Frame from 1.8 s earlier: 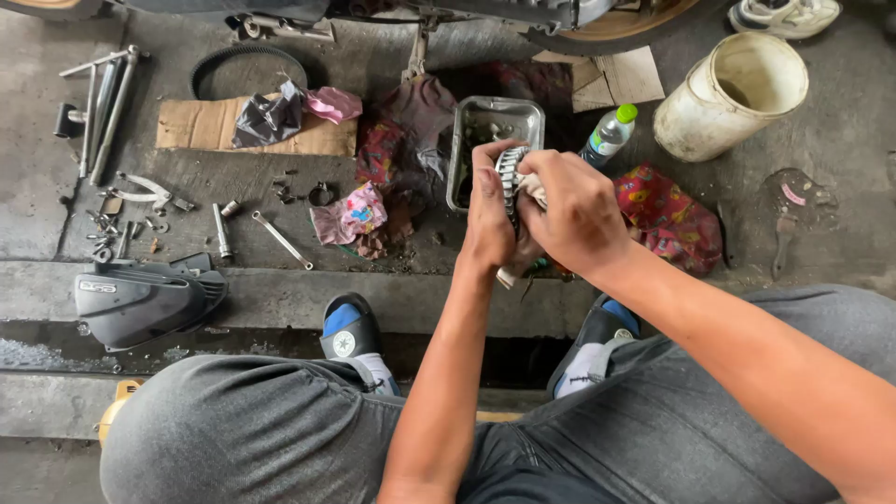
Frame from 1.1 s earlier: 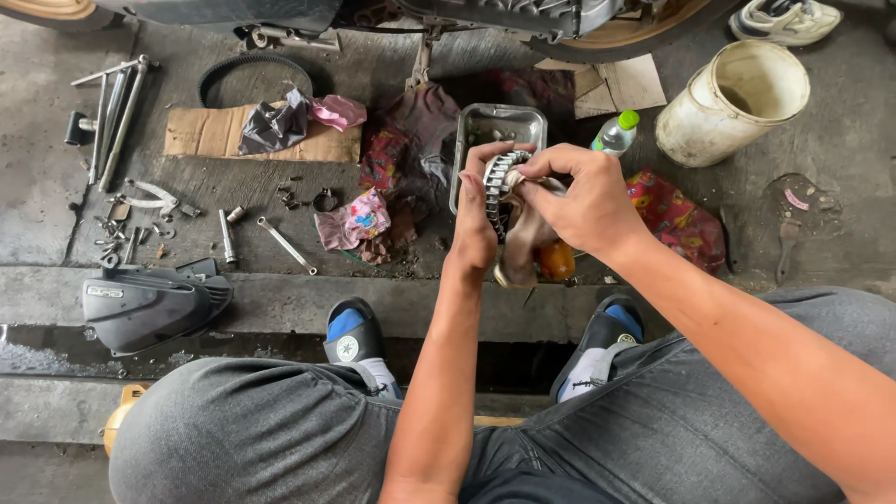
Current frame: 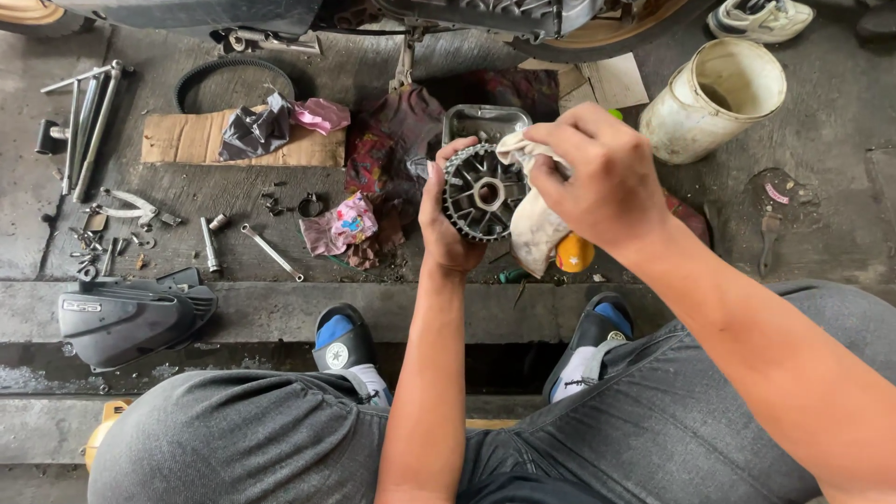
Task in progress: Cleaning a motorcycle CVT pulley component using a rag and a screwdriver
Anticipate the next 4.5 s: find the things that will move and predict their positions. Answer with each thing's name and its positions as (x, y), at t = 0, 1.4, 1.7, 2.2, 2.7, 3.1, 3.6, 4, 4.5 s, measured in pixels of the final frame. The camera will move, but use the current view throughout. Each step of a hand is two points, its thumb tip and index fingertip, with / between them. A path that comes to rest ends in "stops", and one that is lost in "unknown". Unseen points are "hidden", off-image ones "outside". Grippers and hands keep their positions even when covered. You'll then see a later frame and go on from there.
round finned metal CVT pulley: (484, 192) (484, 214) (483, 217) (485, 216) (488, 220) (458, 203) (480, 197) (458, 186) (473, 192)
white and orange rag: (542, 217) (570, 226) (535, 213) (548, 245) (534, 186) (525, 239) (537, 275) (508, 261) (527, 275)
left hand: (428, 164)/(467, 141) (429, 167)/(494, 170) (417, 168)/(498, 170) (440, 161)/(495, 176) (461, 163)/(494, 179) (399, 165)/(456, 151) (445, 164)/(476, 145) (393, 172)/(441, 135) (435, 184)/(454, 149)
right hand: (546, 158)/(531, 137) (563, 186)/(545, 178) (526, 208)/(510, 203) (545, 216)/(511, 215) (541, 194)/(536, 185) (534, 196)/(501, 187) (524, 208)/(523, 205) (520, 225)/(488, 201) (520, 221)/(511, 212)

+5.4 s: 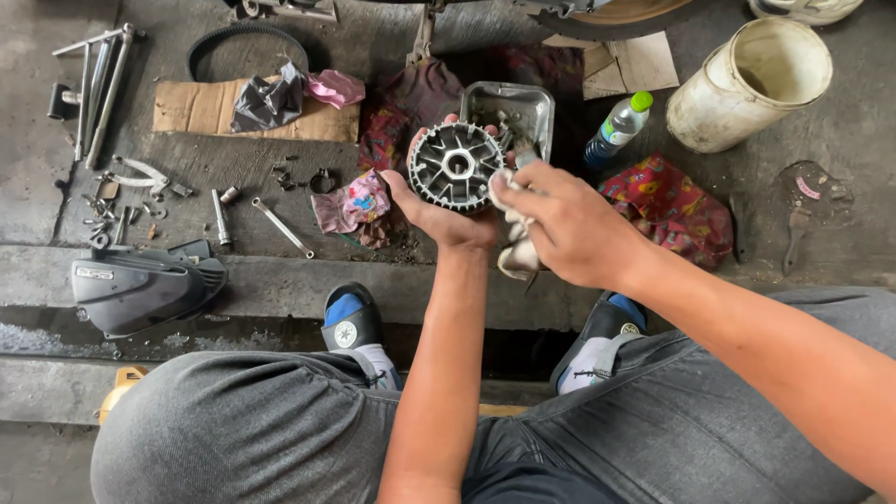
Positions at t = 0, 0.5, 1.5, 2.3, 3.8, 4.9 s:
round finned metal CVT pulley: (456, 167) (491, 155) (541, 148) hidden (528, 199) (563, 197)
white and orange rag: (515, 235) (500, 250) (582, 166) (545, 207) (529, 231) (541, 269)
left hand: (399, 179)/(436, 131) (420, 165)/(474, 116) (451, 135)/(495, 119) (517, 160)/(533, 134) (486, 195)/(535, 158) (511, 208)/(540, 169)
right hand: (534, 218)/(494, 197) (477, 217)/(458, 199) (594, 85)/(562, 101) (532, 138)/(516, 104) (544, 160)/(529, 143) (546, 198)/(562, 174)

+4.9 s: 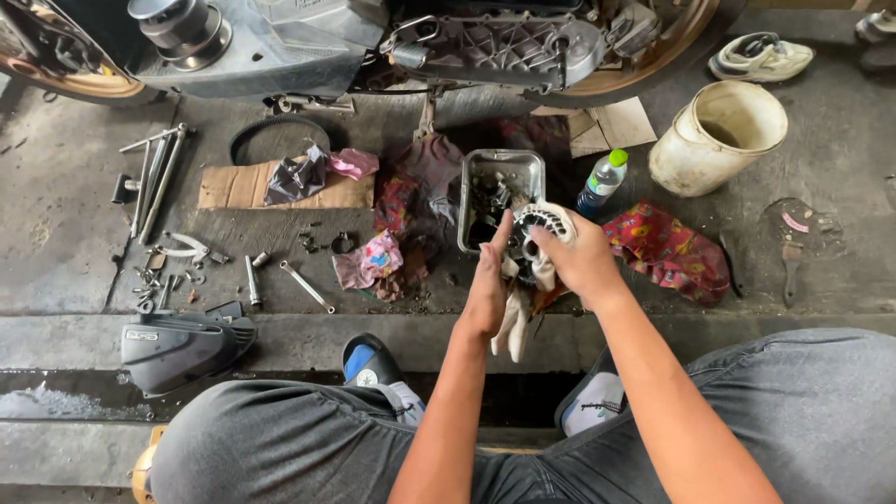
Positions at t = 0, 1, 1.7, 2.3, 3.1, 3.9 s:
round finned metal CVT pulley: (540, 232) (520, 234) (522, 231) (548, 219) (472, 223) (502, 233)
white and orange rag: (524, 297) (510, 277) (518, 262) (511, 294) (505, 243) (522, 294)
left hand: (489, 242)/(515, 209) (465, 222)/(491, 235) (465, 227)/(501, 241) (417, 201)/(415, 189) (407, 221)/(458, 174) (486, 219)/(505, 200)
right hand: (525, 234)/(538, 212) (525, 232)/(536, 204) (531, 234)/(548, 206) (567, 207)/(581, 178) (503, 215)/(503, 212) (530, 239)/(526, 236)

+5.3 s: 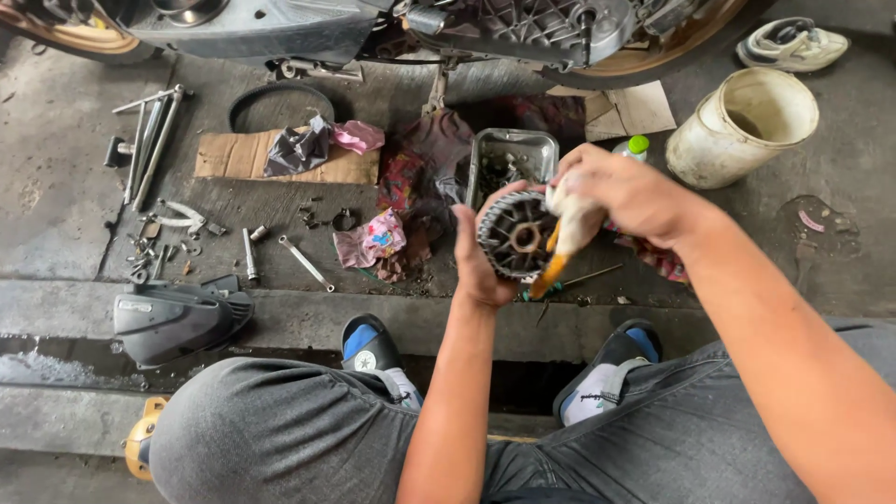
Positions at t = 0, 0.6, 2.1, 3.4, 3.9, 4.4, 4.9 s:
round finned metal CVT pulley: (519, 234) (498, 223) (520, 217) (512, 212) (507, 223) (517, 226) (530, 226)
white and orange rag: (570, 224) (518, 206) (561, 208) (532, 297) (542, 201) (560, 248) (556, 185)
left hand: (450, 204)/(522, 179) (433, 217)/(487, 173) (450, 216)/(506, 166) (461, 205)/(516, 165) (425, 189)/(507, 164) (434, 183)/(524, 167) (443, 184)/(531, 168)
right hand: (575, 181)/(554, 175) (518, 238)/(507, 208) (568, 201)/(556, 186) (552, 247)/(521, 236) (546, 227)/(509, 207) (586, 219)/(559, 234) (562, 210)/(531, 196)

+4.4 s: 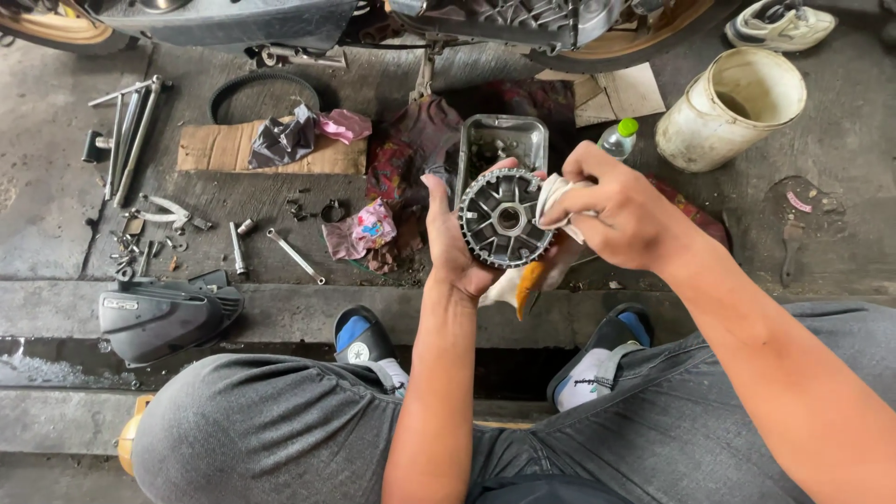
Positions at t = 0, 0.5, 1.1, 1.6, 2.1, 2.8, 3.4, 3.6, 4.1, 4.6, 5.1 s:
round finned metal CVT pulley: (505, 217) (519, 216) (517, 212) (516, 208) (514, 202) (481, 196) (469, 194) (469, 196) (492, 205) (487, 199) (496, 202)
white and orange rag: (549, 238) (544, 174) (544, 178) (570, 198) (516, 205) (537, 234) (519, 247) (516, 257) (521, 257) (536, 241) (508, 242)
left hand: (419, 175)/(511, 156) (429, 176)/(519, 157) (435, 173)/(516, 160) (421, 181)/(507, 148) (438, 194)/(515, 160) (364, 212)/(459, 136) (363, 222)/(432, 142) (379, 234)/(430, 151) (411, 211)/(469, 157) (404, 211)/(452, 152) (421, 212)/(472, 163)
right hand: (575, 208)/(548, 224) (550, 199)/(519, 186) (556, 192)/(524, 190) (583, 168)/(553, 141) (514, 227)/(496, 217) (548, 190)/(519, 176) (542, 234)/(503, 221) (512, 247)/(486, 222) (540, 251)/(510, 252) (548, 234)/(519, 209) (522, 254)/(498, 235)

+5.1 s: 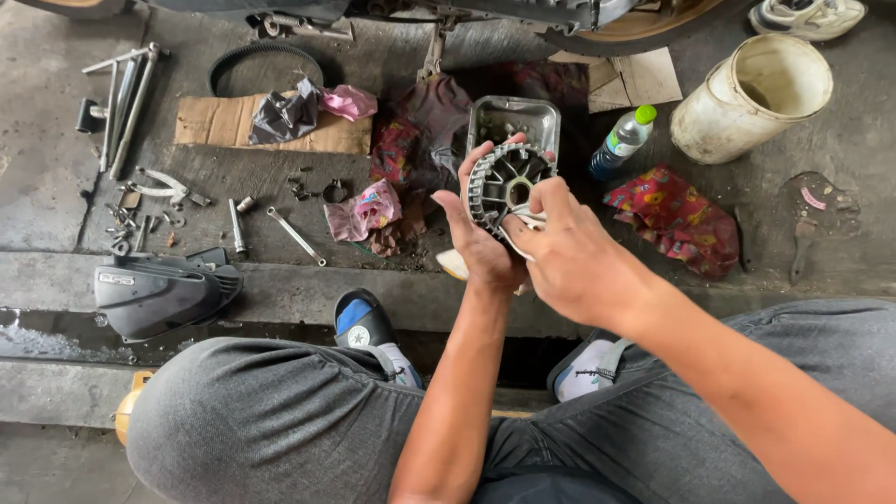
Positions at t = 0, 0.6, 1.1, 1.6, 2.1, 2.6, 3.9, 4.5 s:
round finned metal CVT pulley: (510, 190) (510, 192) (508, 188) (518, 196) (517, 208) (539, 199) (530, 224) (530, 172)
white and orange rag: (521, 232) (554, 228) (526, 228) (582, 251) (531, 214) (547, 279) (614, 203) (565, 201)
left hand: (431, 199)/(486, 149) (419, 195)/(486, 143) (435, 193)/(480, 150) (433, 180)/(504, 138) (447, 199)/(520, 158) (513, 195)/(544, 177) (449, 166)/(548, 165) (555, 222)/(480, 113)
right hand: (535, 245)/(510, 225) (568, 237)/(532, 215) (543, 243)/(511, 225) (608, 203)/(566, 197) (532, 228)/(510, 209) (554, 229)/(549, 230) (643, 135)/(607, 131) (574, 177)/(571, 165)

